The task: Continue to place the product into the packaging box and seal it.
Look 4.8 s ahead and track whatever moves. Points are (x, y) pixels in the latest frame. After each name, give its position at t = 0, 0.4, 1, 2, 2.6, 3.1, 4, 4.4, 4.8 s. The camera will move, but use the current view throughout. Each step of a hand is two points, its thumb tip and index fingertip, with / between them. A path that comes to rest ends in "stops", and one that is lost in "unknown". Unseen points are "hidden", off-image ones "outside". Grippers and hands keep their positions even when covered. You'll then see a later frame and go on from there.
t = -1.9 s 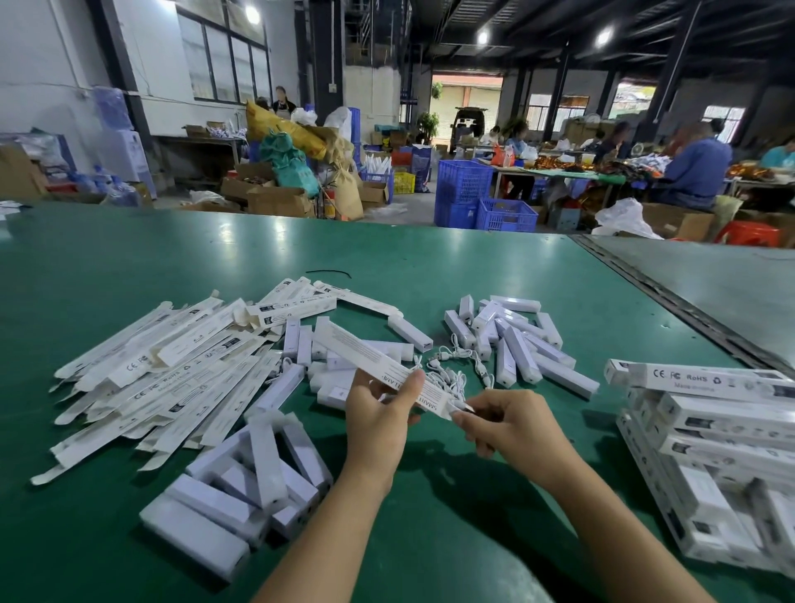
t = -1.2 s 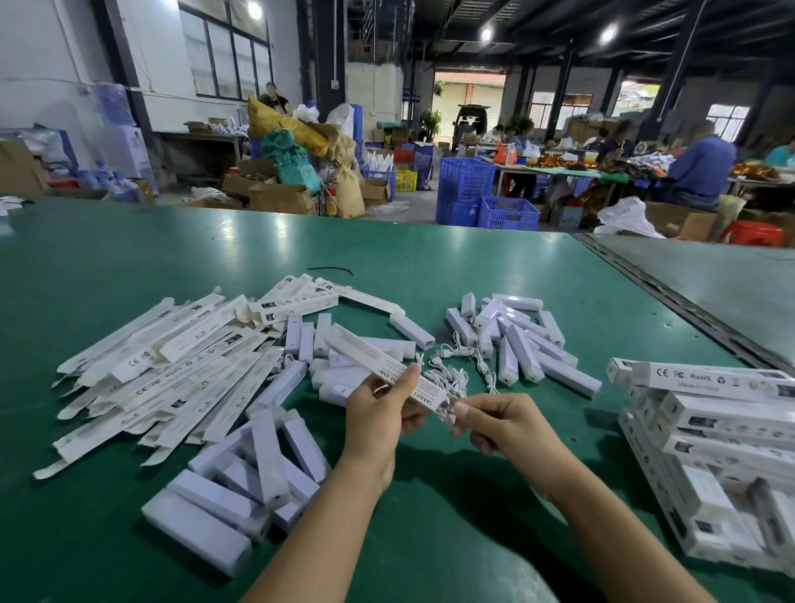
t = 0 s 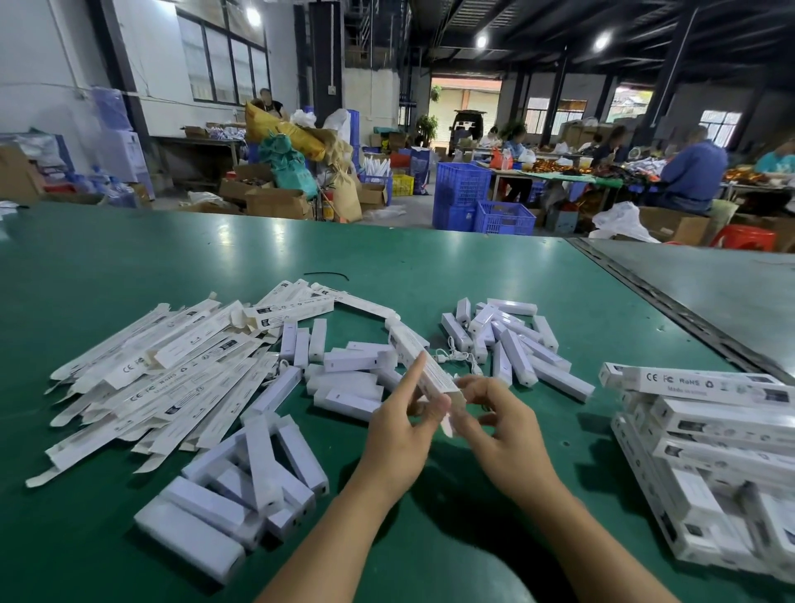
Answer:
white printed packaging box: (424, 369) (423, 381) (433, 375) (427, 367) (428, 369) (454, 379) (425, 381) (614, 307) (706, 388)
left hand: (452, 395)/(431, 349) (429, 378)/(432, 366) (431, 385)/(446, 374) (458, 403)/(447, 363) (456, 398)/(453, 380) (414, 367)/(438, 370) (346, 341)/(393, 344) (398, 371)/(418, 370) (410, 386)/(418, 388)
right hand: (452, 408)/(459, 408) (436, 434)/(436, 396) (445, 407)/(458, 387) (458, 401)/(455, 388) (453, 401)/(454, 393) (463, 402)/(470, 355) (464, 403)/(463, 388) (567, 364)/(552, 360) (637, 392)/(618, 393)

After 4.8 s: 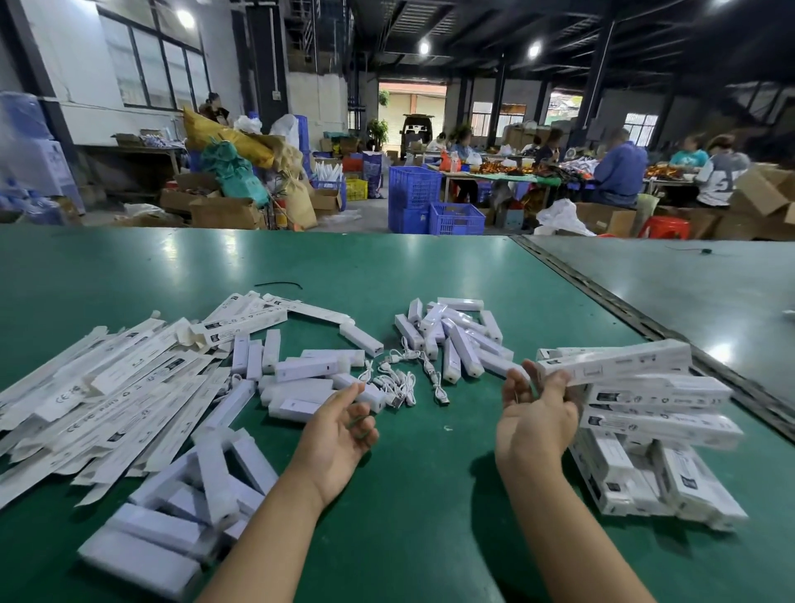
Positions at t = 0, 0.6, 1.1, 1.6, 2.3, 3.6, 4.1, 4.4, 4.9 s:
white printed packaging box: (614, 363) (633, 358) stops
white printed packaging box: hidden hidden hidden hidden hidden (91, 407) (313, 329) (373, 373) (371, 397)
open-ended white packaging box: (138, 358) (138, 358) (138, 358) (138, 358) (138, 358) (163, 334) (157, 344) stops
left hand: (360, 387)/(369, 389) (363, 388)/(371, 391) (353, 404)/(344, 380) (330, 369)/(296, 345) (160, 403)/(152, 392) (155, 369)/(171, 363) (314, 276)/(307, 294) (394, 327)/(390, 342) (363, 359)/(369, 353)
right hand: (560, 372)/(546, 375) (555, 354)/(548, 349) (501, 367)/(496, 369) (466, 377)/(457, 380) (452, 383)/(442, 381) (447, 384)/(437, 383) (425, 392)/(416, 393) (400, 395)/(380, 403) (376, 433)/(374, 443)

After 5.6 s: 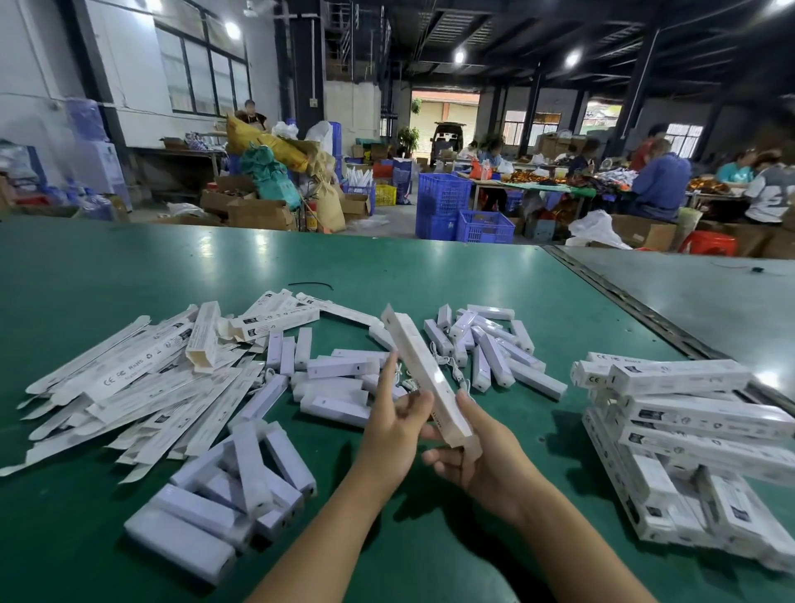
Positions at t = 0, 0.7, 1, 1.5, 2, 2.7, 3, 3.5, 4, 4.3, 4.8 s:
white printed packaging box: (429, 379) (426, 367) (433, 369) (425, 390) (416, 372) (424, 372) (429, 368) (434, 392) (343, 360) (287, 367) (294, 368)
white rectangular light bar: (335, 410) (335, 410) (335, 410) (335, 410) (335, 410) (335, 410) (335, 410) (335, 410) (335, 410) (335, 410) (390, 389)
left hand: (432, 391)/(405, 349) (428, 393)/(428, 366) (450, 420)/(438, 377) (437, 410)/(427, 385) (437, 411)/(434, 384) (443, 414)/(444, 387) (450, 420)/(449, 397) (391, 363)/(424, 377) (357, 352)/(355, 356) (292, 354)/(296, 368) (297, 357)/(303, 364)
right hand: (452, 393)/(418, 412) (446, 418)/(439, 385) (449, 415)/(453, 394) (446, 442)/(436, 410) (445, 416)/(445, 402) (447, 420)/(451, 401) (443, 424)/(462, 379) (455, 419)/(462, 383) (422, 420)/(429, 385) (360, 431)/(377, 407) (433, 396)/(434, 410)

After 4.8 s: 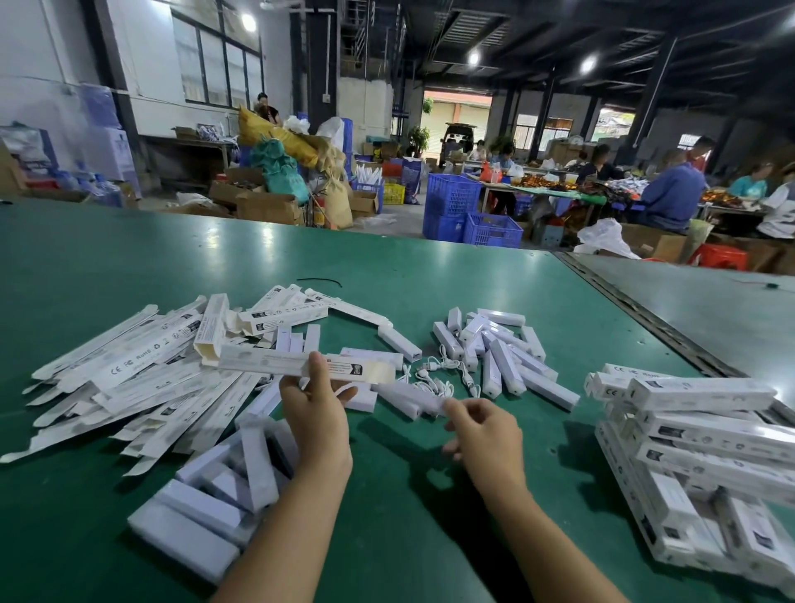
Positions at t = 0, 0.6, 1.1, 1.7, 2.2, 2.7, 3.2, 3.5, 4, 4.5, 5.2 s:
white printed packaging box: (304, 366) (312, 366) (337, 364) (380, 374) (355, 380) (350, 383) (369, 389) (366, 392) (374, 387) (346, 375) (372, 374)
white rectangular light bar: (416, 397) (430, 390) (430, 385) hidden hidden hidden hidden hidden hidden hidden hidden
coiled white cable: (472, 387) (472, 387) (472, 387) (472, 387) (472, 387) (436, 428) (433, 420) (425, 409) (432, 403) (450, 398) (444, 398)
left hand: (308, 355)/(314, 362) (321, 353)/(317, 359) (354, 358)/(346, 356) (403, 372)/(392, 369) (367, 371)/(363, 372) (360, 369)/(366, 377) (376, 372)/(387, 377) (365, 376)/(385, 379) (367, 373)/(397, 373) (353, 363)/(355, 364) (390, 371)/(382, 364)
right hand: (445, 401)/(445, 415) (450, 412)/(456, 392) (447, 403)/(457, 382) (474, 378)/(431, 366) (460, 420)/(464, 414) (452, 438)/(443, 397) (442, 428)/(441, 424) (420, 420)/(433, 417) (423, 413)/(433, 415) (441, 404)/(445, 389) (443, 402)/(450, 390)

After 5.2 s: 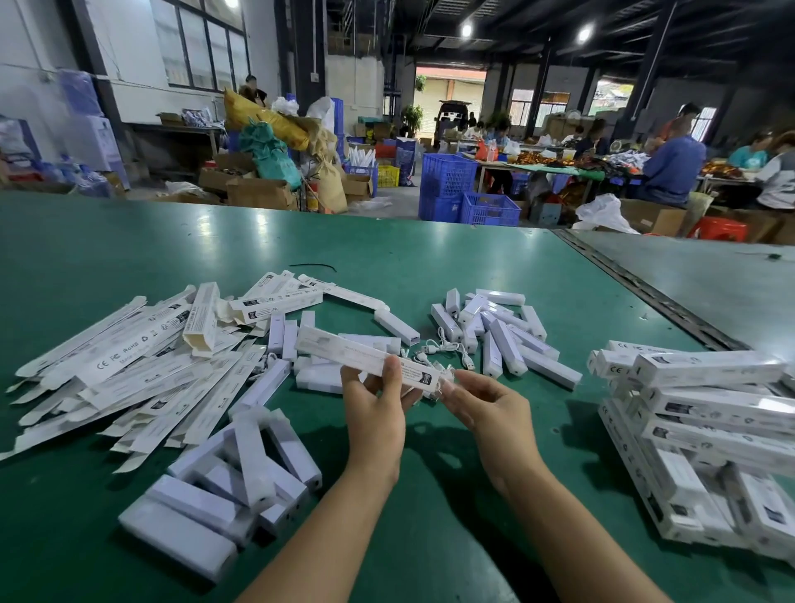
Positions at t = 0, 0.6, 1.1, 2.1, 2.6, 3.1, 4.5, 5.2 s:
white printed packaging box: (369, 359) (364, 357) (357, 359) (390, 353) (407, 357) (405, 354) (417, 359) (428, 353)
left hand: (387, 356)/(379, 349) (383, 354)/(374, 349) (380, 352)/(372, 353) (405, 357)/(360, 326) (442, 385)/(432, 355) (423, 378)/(423, 355) (444, 385)/(444, 365) (444, 378)/(452, 382)
right hand: (442, 385)/(450, 373) (441, 391)/(447, 375) (442, 390)/(449, 365) (437, 392)/(436, 401) (450, 392)/(448, 390) (430, 413)/(431, 388) (446, 394)/(447, 377) (438, 394)/(437, 389)

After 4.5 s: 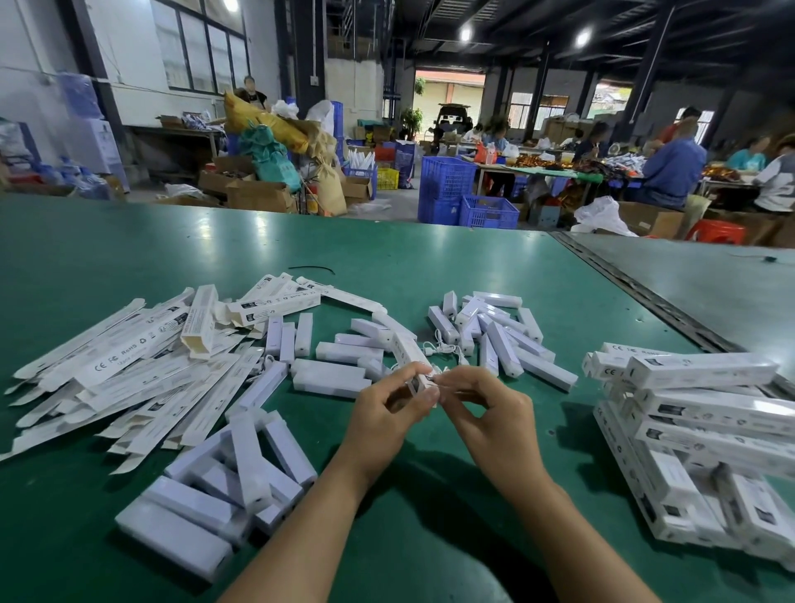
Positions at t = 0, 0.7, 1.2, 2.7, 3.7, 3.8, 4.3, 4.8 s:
white printed packaging box: (411, 361) (422, 355) (416, 350) (664, 345) stops
flat white packaging box: hidden hidden hidden hidden hidden hidden (115, 411) (352, 326)
left hand: (439, 387)/(439, 367) (438, 379)/(447, 383) (440, 380)/(449, 377) (426, 399)/(399, 345) (298, 351)/(303, 316) (257, 361)/(256, 321) (206, 352)/(221, 352) (364, 246)/(361, 253)
right hand: (441, 395)/(442, 379) (433, 396)/(432, 390) (437, 387)/(437, 384) (595, 343)/(595, 336) (511, 364)/(496, 357) (507, 364)/(494, 358) (504, 366)/(489, 360) (473, 374)/(467, 365)

